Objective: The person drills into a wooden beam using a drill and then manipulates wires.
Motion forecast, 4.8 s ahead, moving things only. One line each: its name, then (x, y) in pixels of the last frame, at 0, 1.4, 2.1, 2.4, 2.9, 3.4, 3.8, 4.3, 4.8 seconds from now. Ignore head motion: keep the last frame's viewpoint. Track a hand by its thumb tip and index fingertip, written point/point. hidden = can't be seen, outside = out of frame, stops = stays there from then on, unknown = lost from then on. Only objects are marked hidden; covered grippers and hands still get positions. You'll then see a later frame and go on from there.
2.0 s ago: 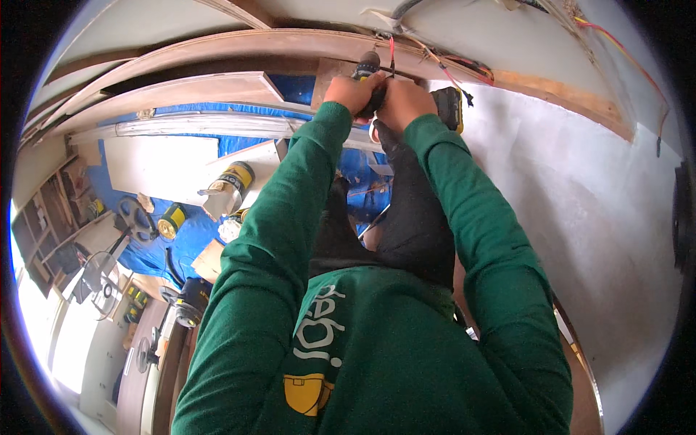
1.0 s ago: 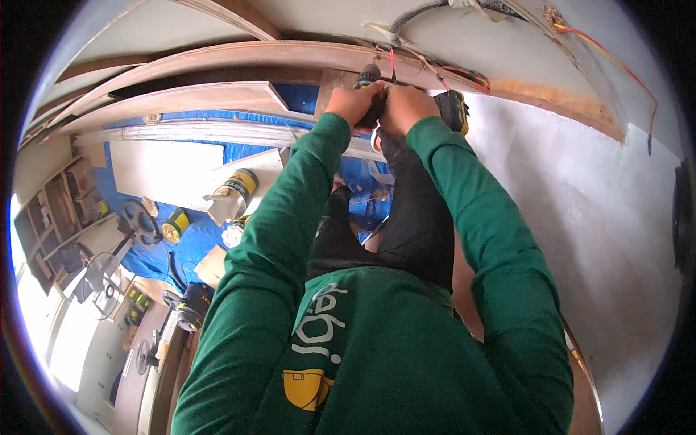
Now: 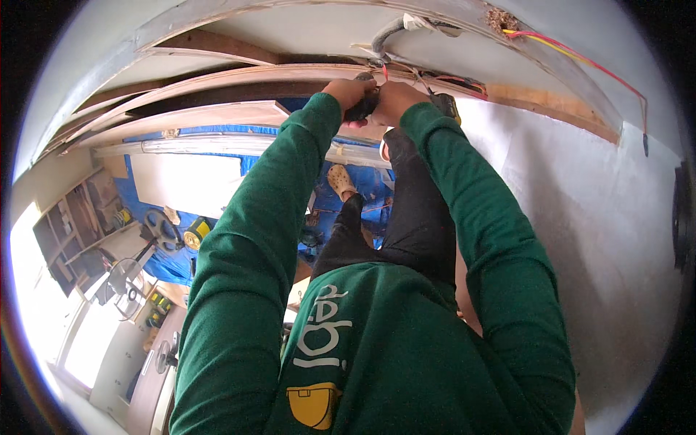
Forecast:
black and yellow cordless drill: (365, 101) (349, 91) (353, 85) (362, 106) (359, 118) (359, 152) (371, 130) (373, 121) (376, 124)
left hand: (377, 81)/(371, 102) (373, 77)/(362, 92) (374, 76)/(353, 90) (372, 105)/(346, 116) (373, 115)/(354, 131) (370, 152)/(348, 152) (380, 127)/(372, 135) (378, 119)/(367, 127) (383, 125)/(369, 128)
right hand: (372, 115)/(385, 107) (359, 115)/(367, 108) (347, 107)/(359, 108) (348, 130)/(363, 121) (363, 138)/(375, 133) (371, 171)/(380, 157) (391, 152)/(395, 136) (389, 143)/(391, 129) (387, 150)/(394, 131)

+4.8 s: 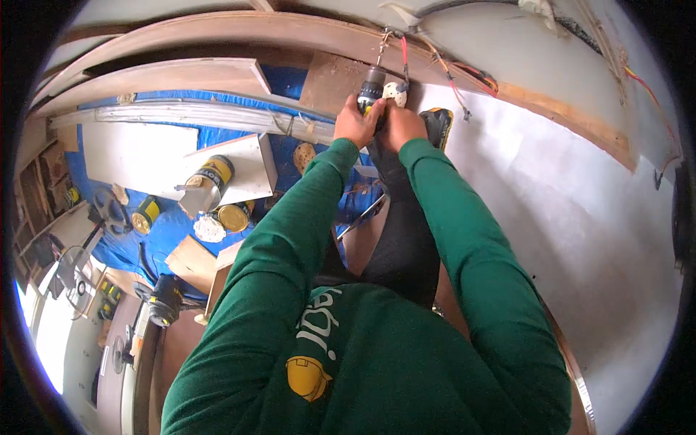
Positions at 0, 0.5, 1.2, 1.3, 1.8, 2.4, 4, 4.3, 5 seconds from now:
black and yellow cordless drill: (373, 100) (377, 120) (272, 195) (270, 199) (262, 200) (259, 201) (259, 202) (261, 201) (285, 130)
red wire with black connector: (405, 57) (405, 57) (402, 44) (403, 44) (379, 39) (394, 38) (387, 45) (395, 59) (392, 55)
left hand: (385, 102)/(364, 104) (389, 116)/(366, 121) (281, 197)/(261, 185) (281, 204)/(259, 192) (275, 205)/(254, 197) (273, 208)/(250, 197) (274, 207)/(251, 196) (274, 207)/(251, 196) (304, 141)/(279, 136)
right hand: (380, 131)/(391, 111) (402, 138)/(404, 129) (402, 52)/(401, 53) (397, 50)/(398, 51) (375, 47)/(379, 46) (403, 46)/(404, 49) (353, 63)/(366, 64) (393, 39)/(402, 47) (401, 108)/(415, 99)

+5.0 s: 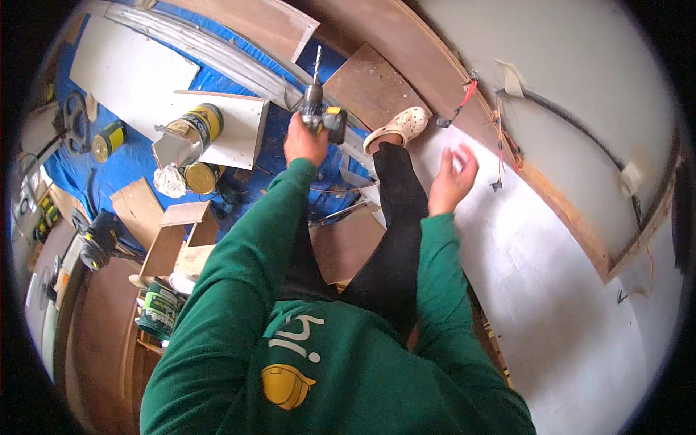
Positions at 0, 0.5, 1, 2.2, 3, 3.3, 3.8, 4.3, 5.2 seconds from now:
black and yellow cordless drill: (318, 115) (308, 112) (231, 146) (239, 147) stops
red wire with black connector: (463, 100) (463, 100) (463, 100) (464, 92) (470, 78) (470, 86) (467, 80) (465, 85) (455, 90)
left hand: (323, 131)/(298, 114) (309, 134)/(291, 118) (230, 161)/(215, 144) (445, 86)/(431, 89) (454, 100)/(449, 101) (456, 98)/(452, 100) (457, 84)/(442, 90) (462, 79)/(447, 88) (449, 88)/(439, 81)
right hand: (444, 149)/(458, 145) (392, 169)/(398, 164) (371, 174)/(377, 171) (464, 112)/(464, 119) (455, 84)/(458, 84) (454, 89)/(457, 86) (468, 80)/(470, 72) (467, 90)/(464, 70) (449, 161)/(456, 153)

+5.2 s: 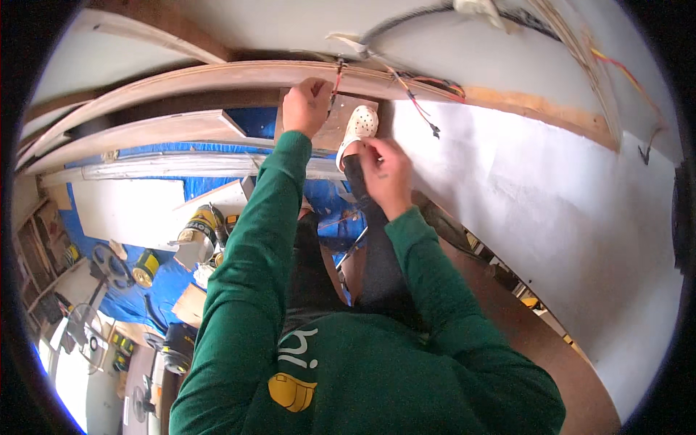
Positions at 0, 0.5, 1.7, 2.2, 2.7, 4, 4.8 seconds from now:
black and yellow cordless drill: (223, 226) (223, 226) (223, 226) (224, 235) (238, 226) (388, 136) (397, 141)
red and yellow wire with black connector: (414, 102) (403, 83) hidden (424, 101) stops
left hand: (335, 85)/(328, 85) (391, 76)/(386, 71) (340, 157)/(331, 153) (236, 242)/(219, 251) (244, 230)/(232, 236) (395, 134)/(369, 134) (402, 138)/(376, 139)
right hand: (369, 146)/(372, 135) (391, 94)/(396, 93) (399, 93)/(404, 79) (340, 270)/(337, 257) (325, 259)/(321, 233) (383, 166)/(392, 141) (389, 169)/(396, 150)

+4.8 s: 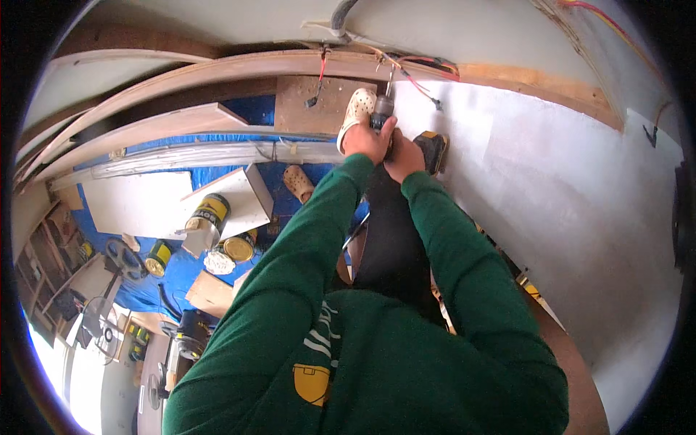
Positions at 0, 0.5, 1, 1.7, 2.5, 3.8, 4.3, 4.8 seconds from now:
black and yellow cordless drill: (384, 124) (378, 134) (376, 116) (378, 127) (369, 127) (338, 164) (240, 217) (222, 217)
left hand: (393, 121)/(369, 122) (384, 127)/(362, 132) (384, 107)/(361, 114) (391, 110)/(366, 120) (374, 104)/(355, 112) (355, 139)/(329, 141) (254, 215)/(238, 218) (234, 214)/(217, 221)
right hand: (383, 152)/(390, 132) (382, 160)/(387, 143) (376, 144)/(383, 129) (386, 160)/(391, 139) (382, 149)/(386, 131) (354, 180)/(361, 155) (334, 247)/(327, 227) (331, 228)/(330, 217)

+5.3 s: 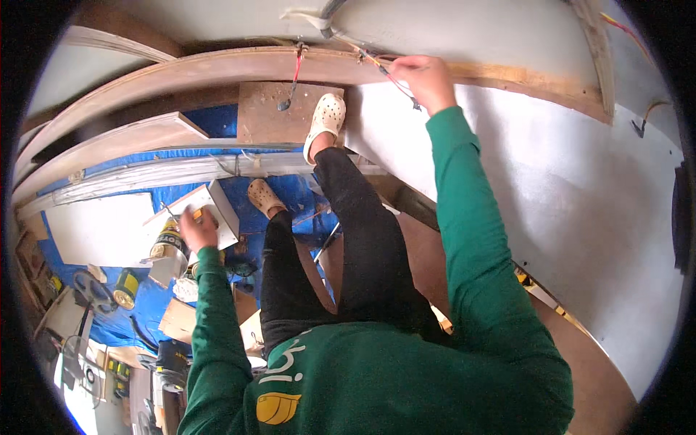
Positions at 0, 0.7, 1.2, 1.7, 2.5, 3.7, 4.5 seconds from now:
black and yellow cordless drill: (191, 221) (192, 235) stops
red and yellow wire with black connector: (389, 75) (357, 63) (351, 60) (349, 67) (347, 66) (338, 81) (390, 134)
left hand: (207, 206)/(194, 207) (354, 72)/(354, 78) (352, 69)/(344, 77) (352, 67)/(357, 81) (353, 73)/(348, 79) (281, 250)/(272, 243) (218, 300)/(218, 296)
right hand: (393, 72)/(397, 70) (368, 62)/(371, 59) (356, 54)/(361, 57) (352, 52)/(364, 57) (345, 51)/(358, 58) (350, 72)/(354, 56) (369, 266)/(364, 242)

